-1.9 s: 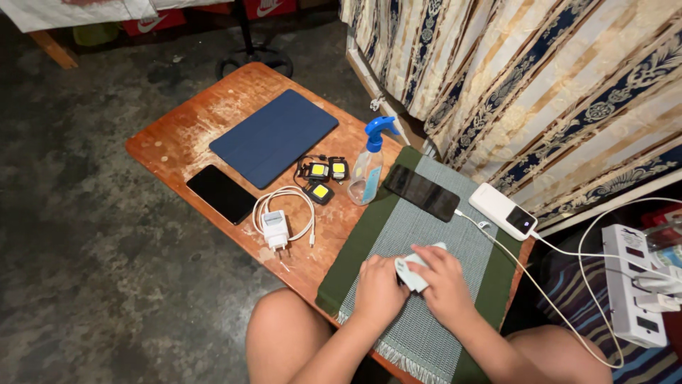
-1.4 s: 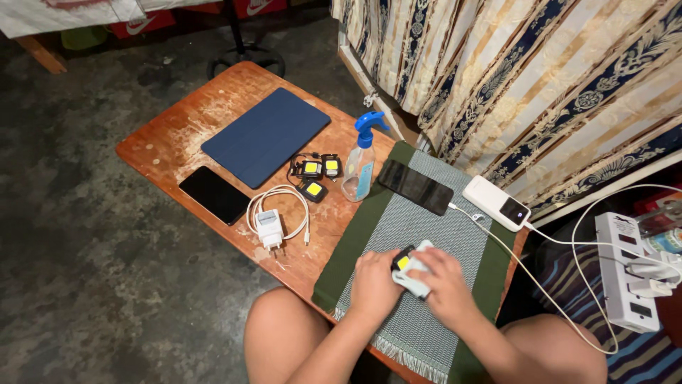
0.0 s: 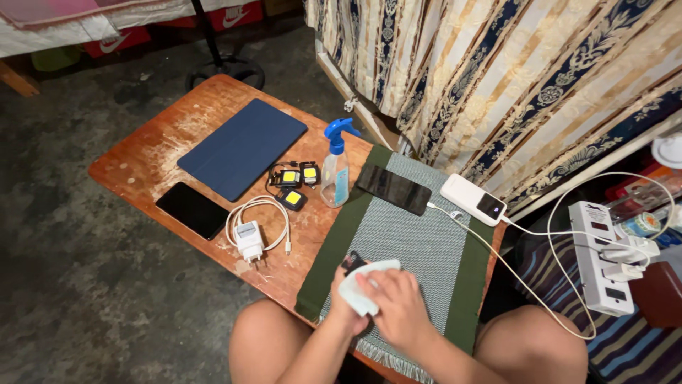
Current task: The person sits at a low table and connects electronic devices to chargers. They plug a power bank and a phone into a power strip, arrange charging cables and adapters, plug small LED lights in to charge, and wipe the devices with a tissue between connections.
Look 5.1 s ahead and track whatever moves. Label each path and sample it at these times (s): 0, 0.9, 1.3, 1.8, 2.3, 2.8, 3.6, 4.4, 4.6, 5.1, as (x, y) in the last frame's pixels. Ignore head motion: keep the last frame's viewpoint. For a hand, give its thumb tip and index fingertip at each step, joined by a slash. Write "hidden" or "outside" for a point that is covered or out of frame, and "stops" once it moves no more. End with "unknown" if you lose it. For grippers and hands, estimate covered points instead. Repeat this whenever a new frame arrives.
small black LED light with yellow panel: (353, 265) (370, 293) (372, 299) (372, 288) (362, 277) (359, 268) (358, 268) (362, 272) (375, 264) (441, 284)
white folded tissue: (362, 286) (375, 274) (376, 277) (403, 281) (398, 263) (376, 268) (369, 292) (411, 276) stops
left hand: (348, 263)/(366, 267) (362, 267)/(377, 285) (364, 267)/(377, 291) (360, 263)/(385, 301) (339, 252)/(370, 294) (338, 249)/(371, 261) (337, 254)/(370, 271) (364, 264)/(367, 256) (378, 274)/(374, 249) (418, 298)/(419, 272)
right hand: (373, 306)/(360, 274) (385, 286)/(374, 273) (391, 287)/(377, 275) (405, 283)/(398, 269) (414, 275)/(397, 258) (395, 281)/(377, 259) (385, 303)/(364, 287) (422, 262)/(430, 238) (415, 270)/(417, 244) (449, 276)/(442, 269)

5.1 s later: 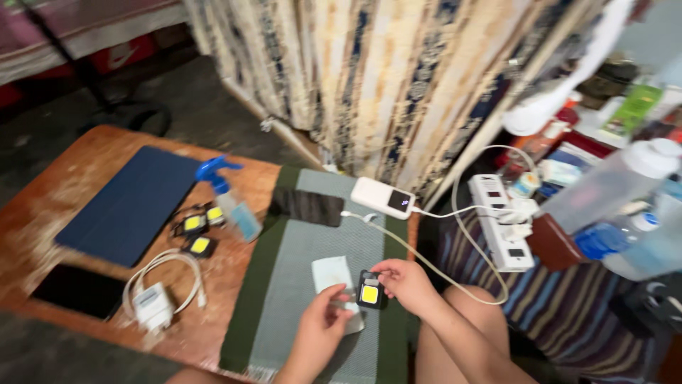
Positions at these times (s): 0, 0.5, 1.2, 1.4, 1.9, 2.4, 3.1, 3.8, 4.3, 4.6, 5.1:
small white USB wall adapter: (515, 231) (515, 231) (518, 241) (518, 240) (519, 238) (519, 239) (495, 286) (437, 280) (359, 258) hidden hidden
short white charging cable: (461, 210) (461, 210) (461, 210) (461, 210) (461, 210) (461, 210) (475, 222) (470, 228) (464, 229) (459, 222) (445, 206)
left hand: (349, 314)/(344, 286) (372, 273)/(371, 260) (513, 220)/(529, 212) (511, 221)/(525, 216) (510, 217)/(523, 217) (511, 218)/(522, 220) (456, 255)/(460, 251) (456, 282)/(447, 271) (367, 264)/(364, 251) (375, 245)/(372, 224) (399, 232)/(405, 198)
right hand: (380, 278)/(373, 273) (448, 245)/(440, 237) (511, 243)/(524, 241) (510, 240)/(525, 242) (511, 238)/(526, 239) (511, 238)/(527, 239) (480, 278)/(496, 271) (455, 274)/(453, 278) (455, 256)/(453, 257) (455, 233)/(445, 231) (416, 221)/(415, 223)

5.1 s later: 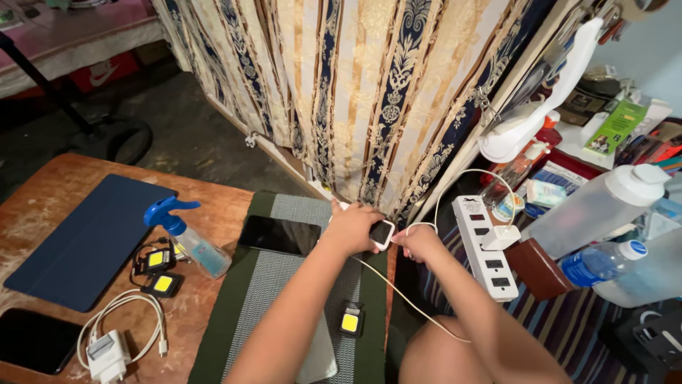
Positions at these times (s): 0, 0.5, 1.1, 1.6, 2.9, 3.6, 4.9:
short white charging cable: (424, 224) (407, 225) (412, 242) (225, 299) (140, 295) stops
white power bank with black display: (365, 225) (365, 229) (351, 224) (327, 234) (324, 229) (336, 217) (75, 255)
left hand: (373, 255)/(380, 218) (369, 260)/(379, 224) (378, 247)/(382, 214) (245, 322)/(265, 311) (220, 327)/(214, 314) (274, 313)/(277, 303) (84, 326)/(54, 316)
right hand: (395, 239)/(395, 241) (393, 245)/(395, 247) (395, 271)/(395, 268) (264, 343)/(252, 313) (319, 244)/(313, 233) (336, 227)/(333, 189) (115, 247)/(112, 246)

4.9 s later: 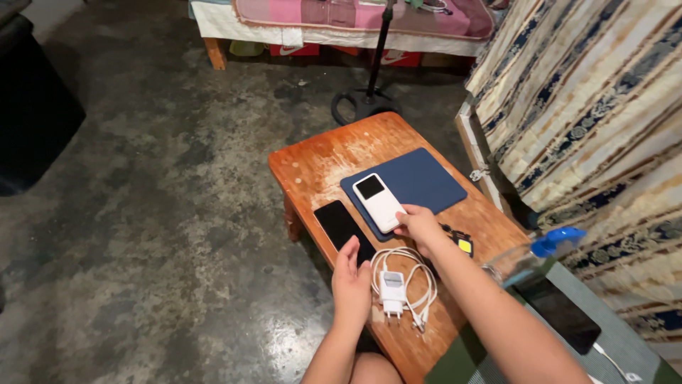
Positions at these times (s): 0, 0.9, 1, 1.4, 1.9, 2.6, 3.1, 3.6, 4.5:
short black USB cable: (422, 233) (422, 233) (422, 233) (422, 233) (422, 233) (422, 233) (416, 229) (415, 228) outside
left hand: (369, 264)/(355, 239) (406, 304)/(407, 283) (430, 323)/(435, 304) outside outside (463, 342)/(458, 335) (405, 236)/(402, 239) (402, 235)/(400, 237) outside
right hand: (397, 213)/(391, 209) (428, 283)/(427, 270) (485, 324)/(482, 310) outside outside outside/(488, 372) (488, 377)/(483, 364) (489, 378)/(483, 366) (590, 371)/(570, 362)

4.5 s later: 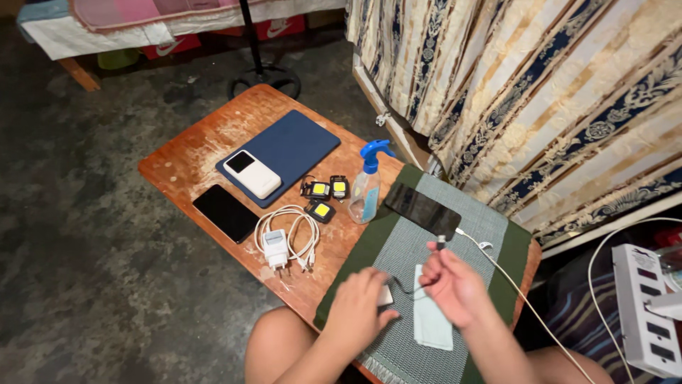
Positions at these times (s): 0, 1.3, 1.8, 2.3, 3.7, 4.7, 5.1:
small white USB wall adapter: (384, 295) (379, 292) (387, 299) (412, 291) outside (675, 333) outside
short black USB cable: (410, 291) (419, 273) (400, 300) hidden hidden hidden hidden
left hand: (390, 314)/(385, 283) (375, 295)/(386, 282) (384, 296)/(392, 291) (405, 302)/(404, 286) (547, 328)/(558, 333) (527, 319)/(537, 322) (479, 328)/(470, 286)
right hand: (445, 249)/(431, 248) (405, 304)/(405, 293) (405, 309)/(403, 300) (415, 309)/(409, 286) (681, 344)/outside (671, 342)/(669, 319) outside

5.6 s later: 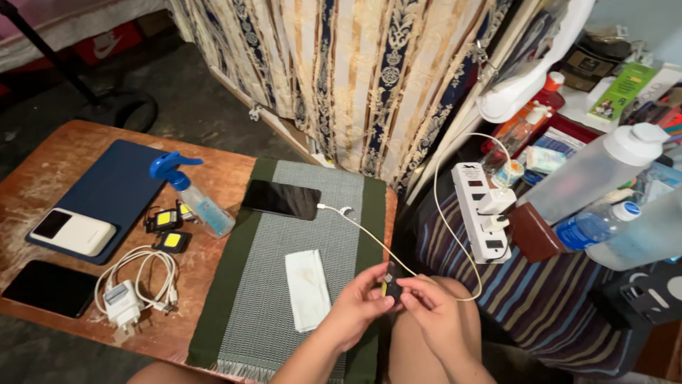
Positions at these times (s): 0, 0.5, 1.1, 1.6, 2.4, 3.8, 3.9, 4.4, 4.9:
small black LED light with yellow panel: (390, 289) (417, 269) (448, 254) (451, 249) (455, 258) (460, 250) (460, 250) (462, 251) (503, 278)
left hand: (391, 300)/(392, 266) (407, 261)/(419, 255) (443, 247)/(443, 239) (455, 249)/(447, 237) (441, 243)/(458, 240) (429, 216)/(468, 225) (430, 216)/(468, 225) (434, 217)/(470, 227) (441, 228)/(460, 232)
right hand: (402, 298)/(397, 282) (473, 267)/(477, 256) (479, 258)/(479, 256) (473, 247)/(472, 246) (473, 254)/(470, 255) (467, 274)/(470, 251) (468, 273)/(470, 251) (464, 272)/(472, 251) (501, 283)/(506, 269)

